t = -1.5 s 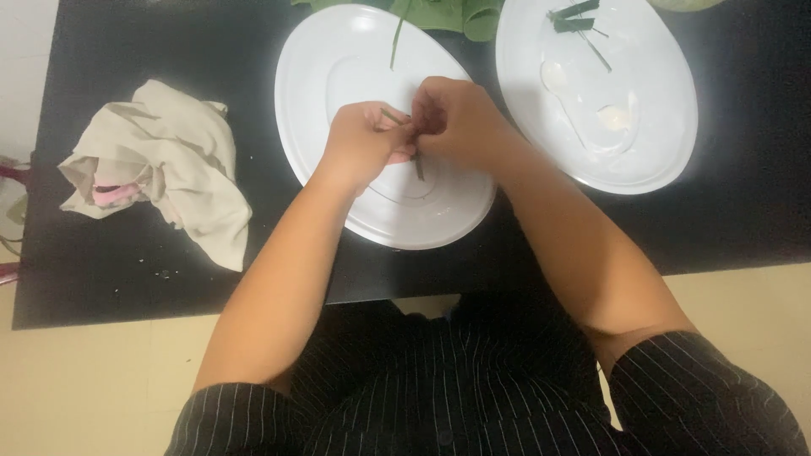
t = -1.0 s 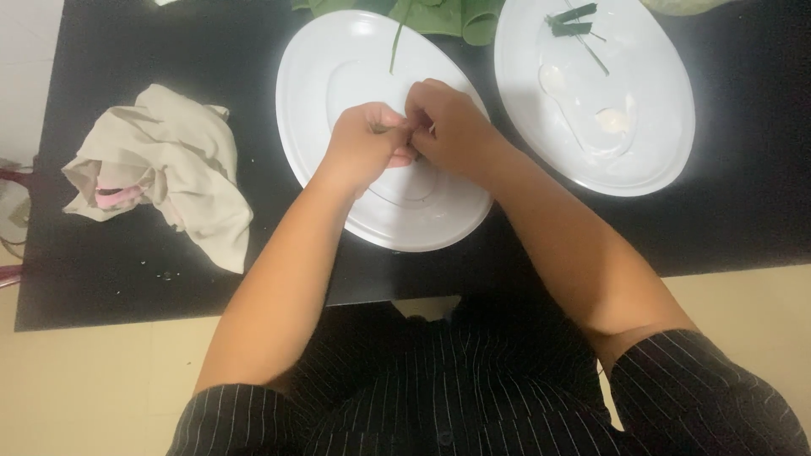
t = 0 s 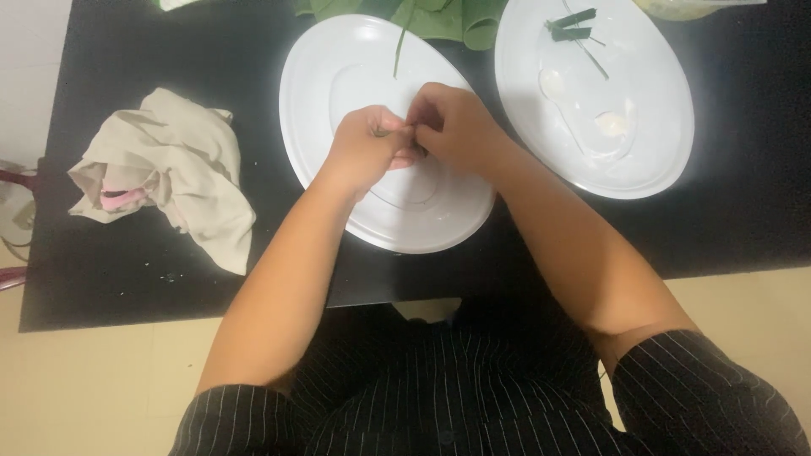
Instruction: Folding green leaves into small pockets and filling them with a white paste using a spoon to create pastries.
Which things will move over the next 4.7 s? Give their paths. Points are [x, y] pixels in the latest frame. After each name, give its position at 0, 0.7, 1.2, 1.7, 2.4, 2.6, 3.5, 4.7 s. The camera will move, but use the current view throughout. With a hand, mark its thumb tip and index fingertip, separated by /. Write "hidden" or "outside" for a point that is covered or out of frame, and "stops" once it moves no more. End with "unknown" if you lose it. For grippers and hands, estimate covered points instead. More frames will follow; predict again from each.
folded green leaf packet with tie strip: [418, 144] [420, 142] [414, 128] [416, 114] [424, 113] [428, 113] stops
left hand: [413, 129]/[407, 136] [416, 126]/[410, 140] [416, 128]/[413, 135] [419, 115]/[413, 124] [421, 112]/[413, 122] [423, 114]/[414, 124] [426, 116]/[415, 128] [417, 107]/[417, 110]
right hand: [421, 129]/[413, 127] [415, 122]/[412, 131] [424, 117]/[417, 110] [437, 103]/[430, 90] [443, 86]/[456, 74] [447, 86]/[478, 85] [481, 46]/[482, 28] [423, 92]/[430, 110]

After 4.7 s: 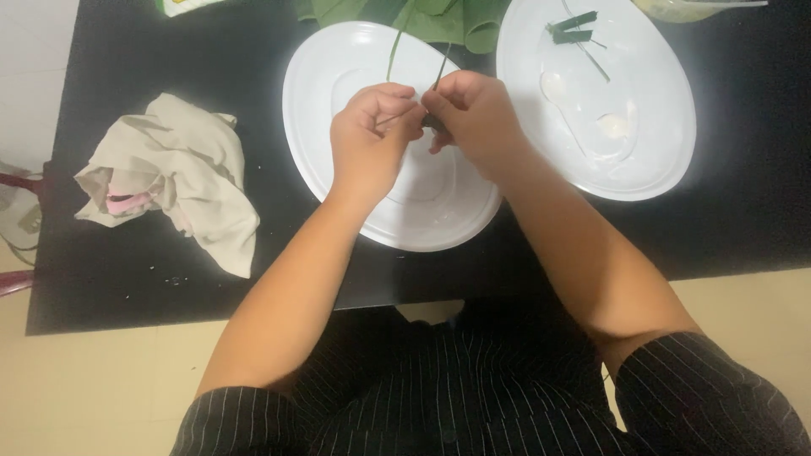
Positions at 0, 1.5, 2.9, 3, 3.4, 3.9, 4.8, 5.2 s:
left hand: [418, 110]/[417, 113] [430, 122]/[433, 128] [388, 90]/[368, 68] [389, 91]/[363, 68] [409, 106]/[399, 86] [405, 110]/[410, 85] [415, 105]/[419, 95] [414, 108]/[412, 98]
right hand: [423, 95]/[431, 113] [448, 72]/[463, 101] [440, 78]/[443, 91] [441, 79]/[443, 91] [429, 93]/[432, 101] [422, 109]/[431, 104] [422, 103]/[423, 105] [420, 114]/[423, 113]

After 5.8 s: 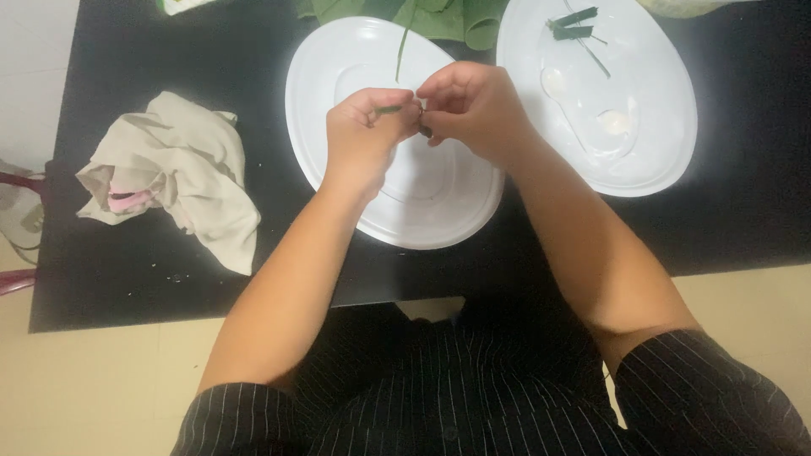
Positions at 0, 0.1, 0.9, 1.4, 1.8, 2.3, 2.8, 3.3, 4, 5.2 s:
folded green leaf packet with tie strip: [424, 127] [424, 127] [419, 130] [422, 122] [430, 111] [424, 87] [416, 93] [426, 92] [437, 82] [421, 94]
left hand: [414, 105]/[412, 100] [418, 107]/[415, 103] [405, 116]/[411, 125] [405, 114]/[420, 117] [411, 112]/[423, 118] [410, 115]/[420, 118] [400, 102]/[403, 109] [405, 105]/[396, 115] [398, 104]/[392, 117] [417, 116]/[419, 81]
right hand: [424, 119]/[422, 103] [427, 115]/[414, 110] [408, 117]/[407, 113] [429, 106]/[421, 108] [433, 93]/[422, 99] [432, 91]/[448, 82] [425, 97]/[441, 94] [435, 81]/[450, 79] [467, 62]/[496, 75] [448, 74]/[477, 87]

